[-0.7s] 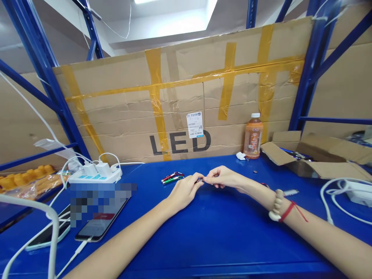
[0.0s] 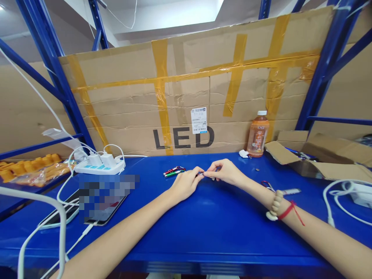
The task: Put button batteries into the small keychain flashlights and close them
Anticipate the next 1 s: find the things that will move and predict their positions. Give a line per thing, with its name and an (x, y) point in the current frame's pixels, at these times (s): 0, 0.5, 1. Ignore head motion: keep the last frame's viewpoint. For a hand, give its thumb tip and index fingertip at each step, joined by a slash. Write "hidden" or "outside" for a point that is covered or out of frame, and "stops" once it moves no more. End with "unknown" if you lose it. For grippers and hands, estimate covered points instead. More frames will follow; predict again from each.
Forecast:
right hand: (203, 174)/(208, 176) (204, 173)/(202, 170) (207, 174)/(204, 177)

